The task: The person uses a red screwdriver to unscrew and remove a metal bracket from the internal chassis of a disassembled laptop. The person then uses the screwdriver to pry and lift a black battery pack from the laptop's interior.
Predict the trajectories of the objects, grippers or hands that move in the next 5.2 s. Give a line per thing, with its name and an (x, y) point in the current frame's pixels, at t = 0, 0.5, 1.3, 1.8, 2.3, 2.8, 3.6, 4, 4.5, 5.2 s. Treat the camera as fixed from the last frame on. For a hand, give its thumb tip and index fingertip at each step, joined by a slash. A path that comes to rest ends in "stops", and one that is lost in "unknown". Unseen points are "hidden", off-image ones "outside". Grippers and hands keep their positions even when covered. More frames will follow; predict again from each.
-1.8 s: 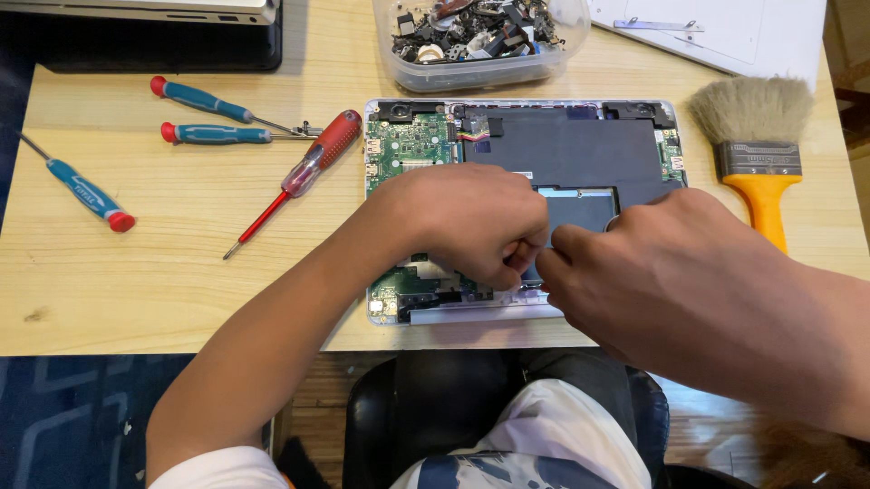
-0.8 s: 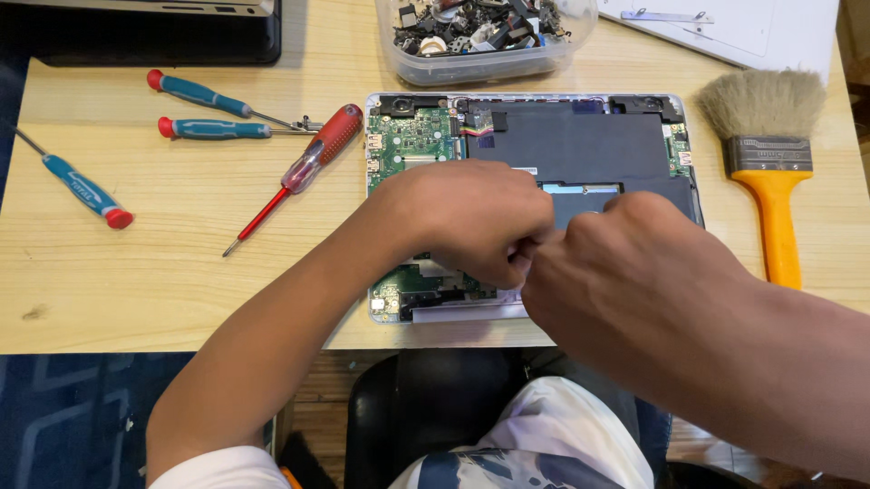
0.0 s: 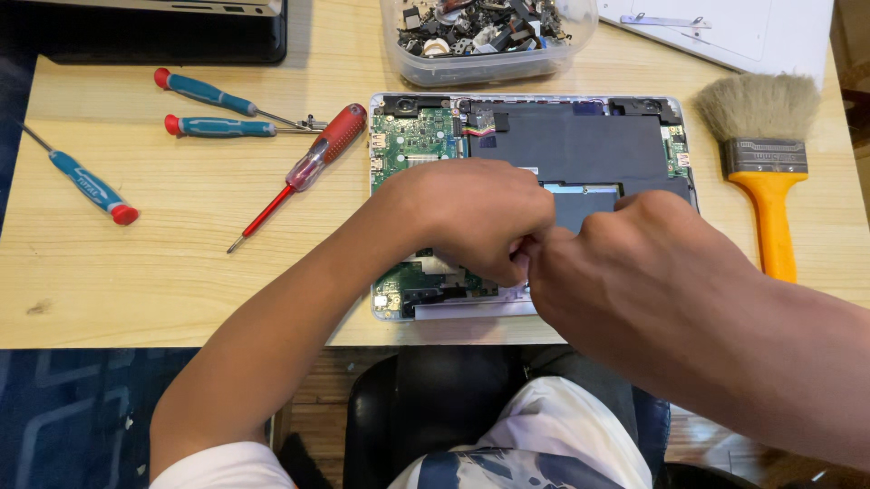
small red screwdriver: hidden (563, 277) (582, 192) (583, 148) (580, 148) (606, 108) (675, 60) outside outside (711, 24)
thin metal bracket: hidden (555, 270) (555, 270) (555, 270) (555, 270) (567, 268) (573, 190) outside outside outside
left hand: (503, 255)/(484, 246) (508, 274)/(509, 267) (471, 125)/(456, 138) (309, 103)/(302, 102) (323, 77)/(278, 100) (555, 277)/(539, 242) (542, 202)/(528, 203) (622, 4)/(601, 1) outside (580, 50)/(527, 67)
right hand: (604, 251)/(609, 315) (573, 267)/(652, 295) (578, 203)/(621, 200) (577, 152)/(594, 160) (573, 154)/(586, 158) (599, 114)/(613, 122) (666, 62)/(677, 81) outside/(784, 35) outside/(767, 30) (705, 20)/(712, 51)

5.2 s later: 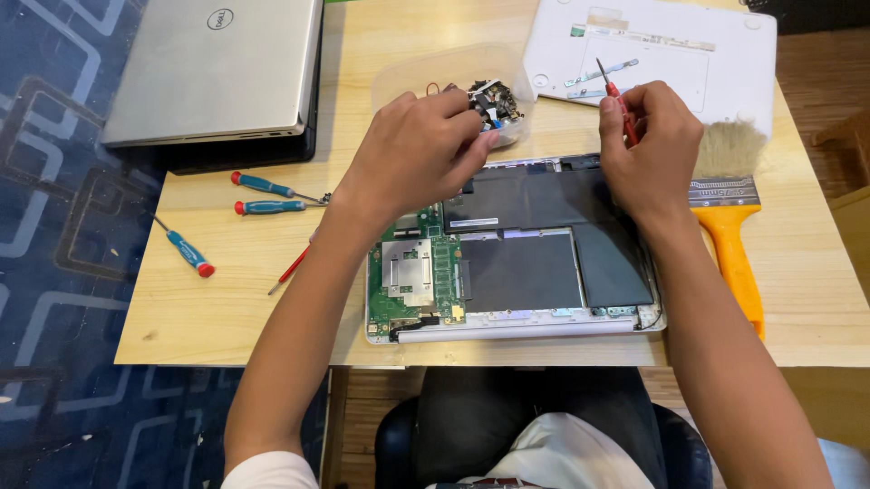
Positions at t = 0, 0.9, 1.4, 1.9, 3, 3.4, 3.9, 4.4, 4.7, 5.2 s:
small red screwdriver: (617, 99) (603, 107) (598, 109) (595, 111) (591, 113) stops
left hand: (492, 135)/(461, 149) (462, 157)/(436, 172) (466, 165)/(439, 166) (470, 172)/(442, 172) (476, 182)/(443, 184) (476, 176)/(445, 182) stops
right hand: (611, 97)/(624, 118) (597, 106)/(607, 114) (593, 110)/(607, 127) (588, 112)/(602, 127) (585, 116)/(598, 129) stops

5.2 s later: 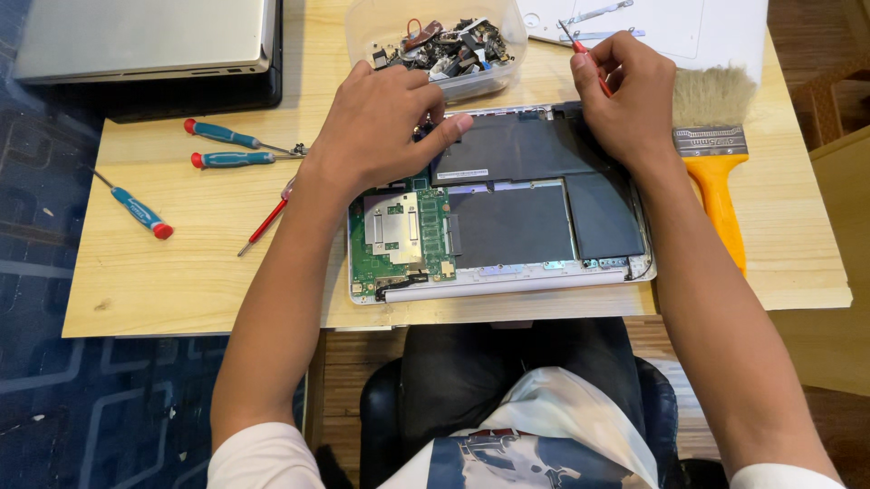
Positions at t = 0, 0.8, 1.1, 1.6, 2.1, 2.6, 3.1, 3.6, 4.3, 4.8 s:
small red screwdriver: (583, 53) (585, 51) (585, 51) (584, 52) (583, 52) (579, 55) (579, 56) (599, 78) (596, 76) (582, 62)
left hand: (468, 117)/(431, 127) (469, 124)/(430, 129) (469, 126)/(430, 132) (467, 131)/(427, 132) (469, 133)/(429, 133) (468, 133)/(429, 130) (466, 134)/(431, 129) (468, 137)/(432, 127) (468, 142)/(431, 126) (469, 148)/(432, 124)

